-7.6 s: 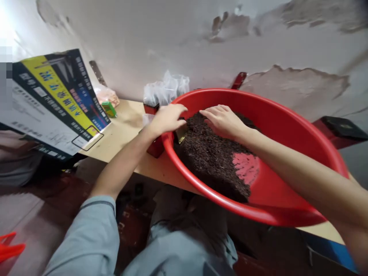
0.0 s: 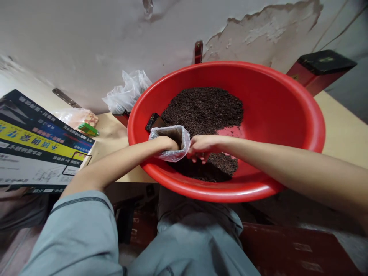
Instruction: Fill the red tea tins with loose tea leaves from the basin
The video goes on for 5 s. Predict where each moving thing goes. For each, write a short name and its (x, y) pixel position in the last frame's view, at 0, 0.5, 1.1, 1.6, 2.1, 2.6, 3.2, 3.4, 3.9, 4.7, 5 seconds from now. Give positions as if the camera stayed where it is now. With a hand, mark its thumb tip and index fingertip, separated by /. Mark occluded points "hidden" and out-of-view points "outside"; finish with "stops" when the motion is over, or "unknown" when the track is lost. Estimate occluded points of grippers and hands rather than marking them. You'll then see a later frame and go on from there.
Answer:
red tea tin with plastic liner: (172, 146) (172, 145) (170, 144) (176, 143) (180, 141) (168, 143) stops
right hand: (190, 159)/(190, 159) (188, 155)/(188, 155) (195, 136)/(194, 135) (203, 140)/(209, 130) (193, 131)/(195, 130) (175, 145)/(174, 127) (173, 137)/(171, 122) (182, 130)/(183, 115) (199, 180)/(203, 154) (202, 177)/(200, 158) (197, 167)/(194, 155)

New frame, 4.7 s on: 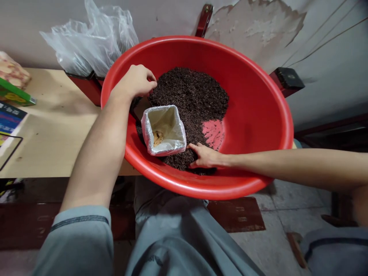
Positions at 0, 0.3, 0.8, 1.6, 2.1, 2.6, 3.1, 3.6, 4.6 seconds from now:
left hand: (153, 84)/(157, 85) (153, 86)/(157, 87) (156, 89)/(160, 88) (155, 95)/(159, 92) (160, 97)/(163, 92) (157, 94)/(160, 95) (156, 95)/(159, 96) (165, 101)/(161, 93) unknown
right hand: (189, 168)/(186, 148) (187, 159)/(182, 145) (190, 121)/(190, 101) (163, 136)/(156, 133) (191, 127)/(195, 123) (182, 164)/(194, 155) (182, 170)/(187, 154) (184, 163)/(183, 148) (156, 134)/(146, 116)

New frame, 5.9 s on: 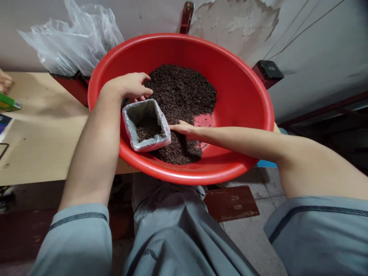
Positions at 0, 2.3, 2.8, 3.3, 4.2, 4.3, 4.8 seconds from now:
left hand: (162, 93)/(151, 81) (163, 107)/(158, 109) (163, 107)/(154, 107) (162, 107)/(154, 107) (140, 92)/(141, 93) (140, 93)/(142, 92) (141, 96)/(146, 92)

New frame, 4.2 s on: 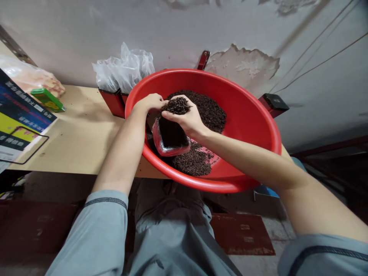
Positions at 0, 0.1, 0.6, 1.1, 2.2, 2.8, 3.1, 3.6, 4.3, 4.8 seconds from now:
red tea tin with plastic liner: (171, 136) (171, 136) (170, 134) (170, 134) (170, 134) (175, 131) (200, 112) (207, 112) (207, 107) (194, 114)
left hand: (163, 107)/(163, 108) (163, 108)/(164, 107) (164, 110)/(167, 108) (166, 109)/(168, 106) (167, 111)/(167, 111) (171, 109)/(177, 109) (184, 90)/(186, 90) (198, 94)/(196, 101) (182, 91)/(182, 95) (172, 102)/(172, 106)
right hand: (157, 113)/(168, 102) (160, 118)/(169, 106) (177, 107)/(177, 101) (192, 108)/(203, 104) (180, 129)/(180, 125) (211, 97)/(210, 99) (219, 56)/(216, 59) (200, 104)/(198, 97) (191, 98)/(190, 90) (189, 130)/(195, 94)

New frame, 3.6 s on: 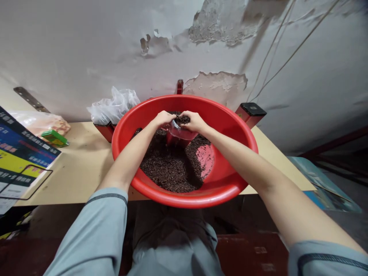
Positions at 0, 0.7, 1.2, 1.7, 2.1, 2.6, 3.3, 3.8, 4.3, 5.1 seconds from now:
red tea tin with plastic liner: (182, 132) (172, 131) (163, 138) (166, 139) (167, 138) (169, 138) (167, 137) (168, 138) (168, 140) (157, 145)
left hand: (176, 117)/(176, 122) (159, 118)/(158, 121) (151, 128)/(151, 132) (153, 128)/(151, 130) (155, 128)/(153, 130) (155, 128)/(156, 131) (153, 127)/(155, 130) (154, 129)/(155, 132) (155, 131)/(157, 134) (147, 135)/(150, 137)
right hand: (179, 125)/(177, 119) (165, 124)/(164, 117) (169, 150)/(171, 118) (172, 149)/(172, 122) (173, 149)/(173, 122) (174, 149)/(173, 123) (172, 150)/(170, 124) (174, 151)/(171, 125) (175, 153)/(172, 126) (173, 170)/(176, 151)

